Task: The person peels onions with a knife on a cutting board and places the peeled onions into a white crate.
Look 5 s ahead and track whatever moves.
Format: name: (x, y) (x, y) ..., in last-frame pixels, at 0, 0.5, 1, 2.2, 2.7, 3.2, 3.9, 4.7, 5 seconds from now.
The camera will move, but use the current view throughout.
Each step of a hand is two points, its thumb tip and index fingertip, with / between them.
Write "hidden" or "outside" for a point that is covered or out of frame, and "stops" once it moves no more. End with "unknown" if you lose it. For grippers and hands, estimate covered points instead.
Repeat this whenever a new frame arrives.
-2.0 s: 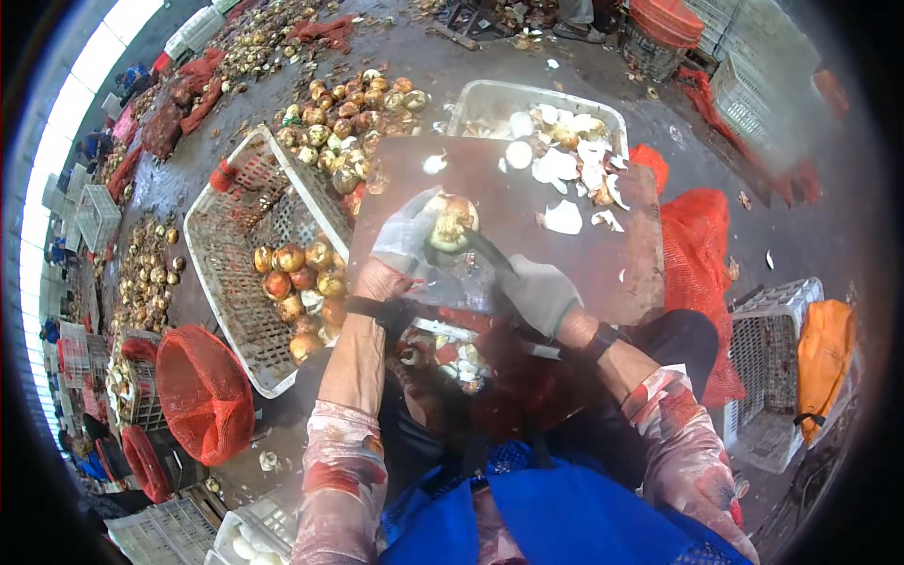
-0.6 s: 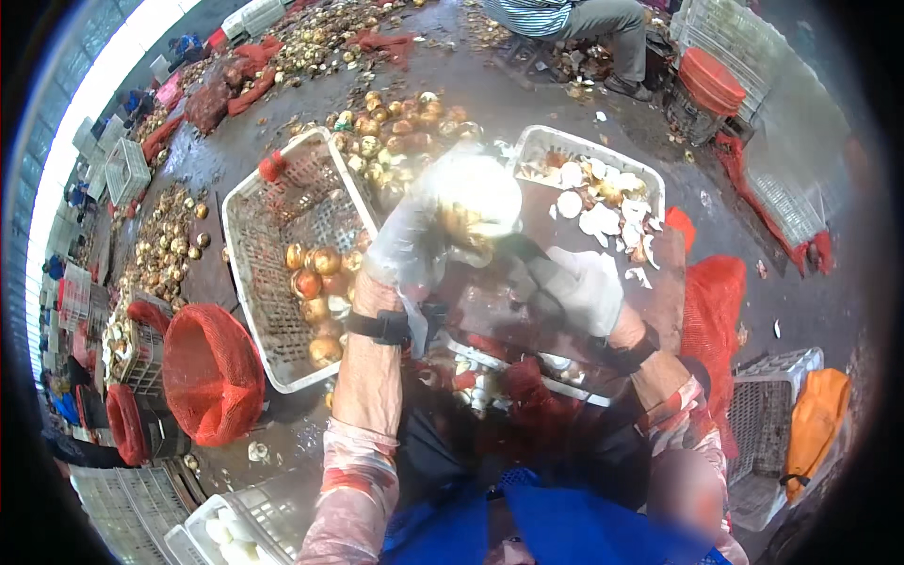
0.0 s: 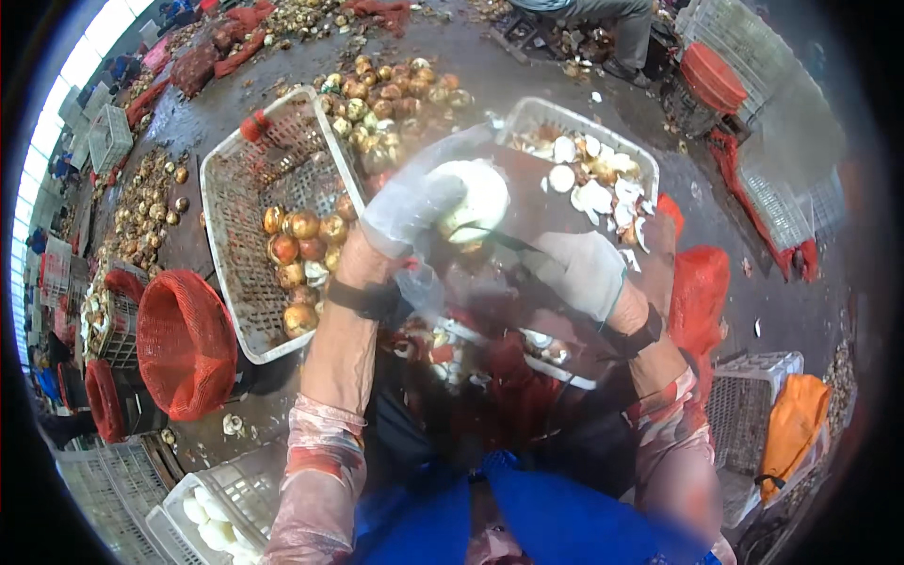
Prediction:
onion: (468, 201) (472, 193) (467, 206) (521, 181) (495, 236) (497, 213) (492, 212) (467, 252) (470, 250)
dark-bladed knife: (514, 246) (527, 242) (525, 238) hidden (530, 279) (535, 249) (552, 242) (487, 257) (483, 251)
left hand: (459, 167)/(486, 139) (425, 145)/(470, 133) (450, 175)/(486, 155) (498, 173)/(505, 148) (486, 179)/(529, 193) (480, 172)/(512, 169) (476, 190)/(489, 180) (460, 237)/(460, 215) (472, 235)/(464, 211)
right hand: (536, 262)/(528, 249) (526, 262)/(521, 263) (531, 260)/(531, 259) (600, 212)/(574, 222) (563, 302)/(538, 299) (571, 279)/(556, 288) (545, 263)/(541, 244) (487, 281)/(493, 260) (494, 291)/(500, 255)

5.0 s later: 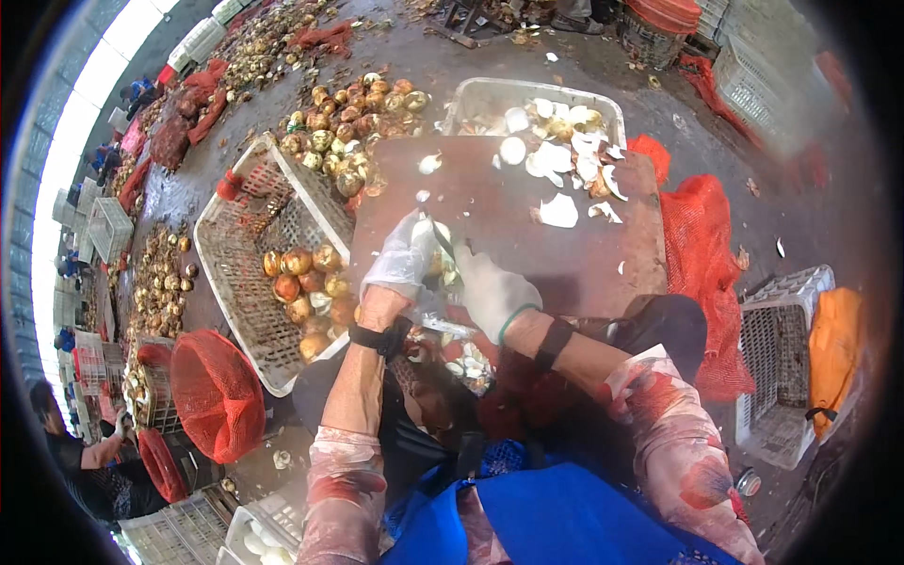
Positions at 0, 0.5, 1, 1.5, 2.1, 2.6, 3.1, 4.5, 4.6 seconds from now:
onion: (438, 247) (432, 248) (433, 268) (435, 271) (443, 268) stops
dark-bladed knife: (448, 246) (448, 237) (470, 259) (457, 255) (479, 247) (469, 243) (458, 238) (476, 244) (477, 243)
left hand: (432, 234)/(424, 211) (430, 224)/(425, 218) (421, 250)/(420, 235) (440, 278)/(435, 250) (445, 273)/(444, 240) (447, 273)/(456, 241) (441, 282)/(452, 244) (454, 278)/(443, 252) (455, 276)/(443, 249)
right hand: (469, 282)/(466, 245) (464, 268)/(466, 248) (467, 281)/(471, 271) (445, 286)/(457, 267) (476, 257)/(480, 232) (472, 256)/(460, 246) (468, 258)/(475, 247) (474, 269)/(484, 250) (471, 269)/(480, 247)

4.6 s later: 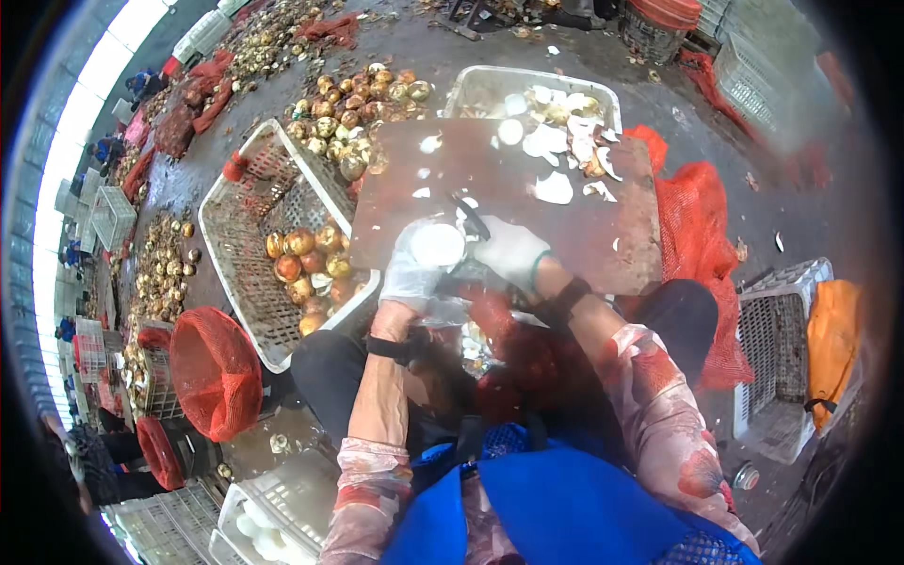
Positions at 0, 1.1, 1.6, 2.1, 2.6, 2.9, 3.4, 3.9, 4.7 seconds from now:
onion: (439, 244) (451, 248) (446, 246) (442, 250) (459, 238) (457, 236) (455, 237) (449, 233) (460, 234)
left hand: (452, 252)/(441, 226) (458, 251)/(452, 223) (435, 238)/(437, 215) (440, 233)/(432, 205) (456, 223)/(443, 192) (455, 220)/(440, 192) (447, 215)/(440, 194) (446, 204)/(441, 190) (454, 210)/(452, 191)
right hand: (467, 244)/(477, 226) (482, 237)/(492, 228) (525, 190)/(542, 181) (464, 244)/(470, 240) (483, 232)/(489, 227) (483, 242)/(486, 236) (472, 241)/(475, 232) (471, 240)/(475, 233) (484, 236)/(486, 232)

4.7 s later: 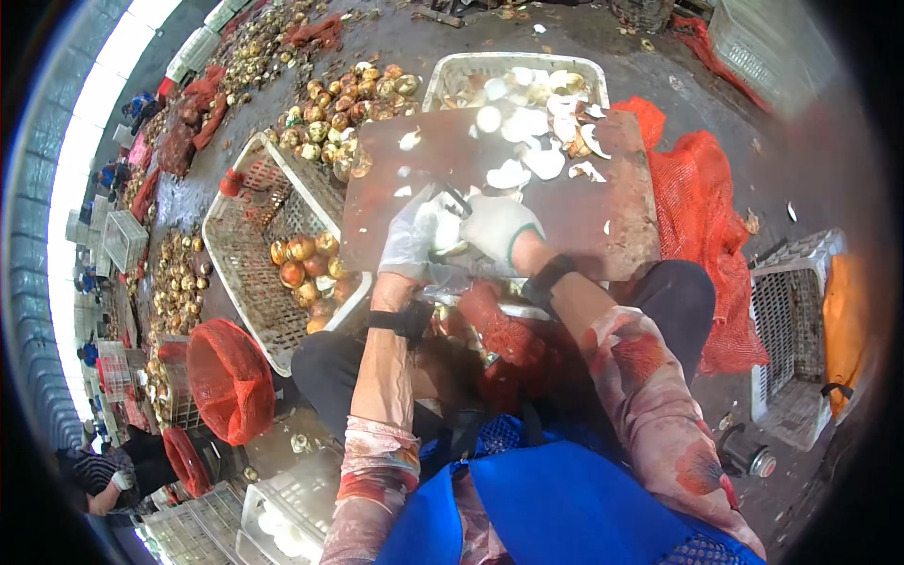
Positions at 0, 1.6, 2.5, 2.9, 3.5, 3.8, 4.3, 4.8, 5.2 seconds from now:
onion: (445, 229) (445, 225) (448, 223) (435, 228) (454, 237) (456, 238) (459, 237) (469, 234) (466, 196)
dark-bladed knife: (456, 201) (466, 235) (466, 230) (463, 241) (486, 222) (474, 216) (456, 208) (479, 168) (475, 155)
left hand: (435, 206)/(434, 186) (445, 213)/(440, 191) (453, 206)/(451, 191) (431, 211)/(427, 193) (463, 236)/(466, 217) (463, 241)/(441, 192) (467, 237)/(456, 205) (473, 235)/(467, 203) (478, 218)/(455, 195)
right hand: (471, 228)/(474, 224) (466, 238)/(477, 234) (477, 254)/(482, 253) (484, 276)/(484, 269) (478, 250)/(486, 244) (461, 246)/(479, 229) (478, 243)/(487, 232) (491, 194)/(503, 175) (491, 181)/(498, 163)

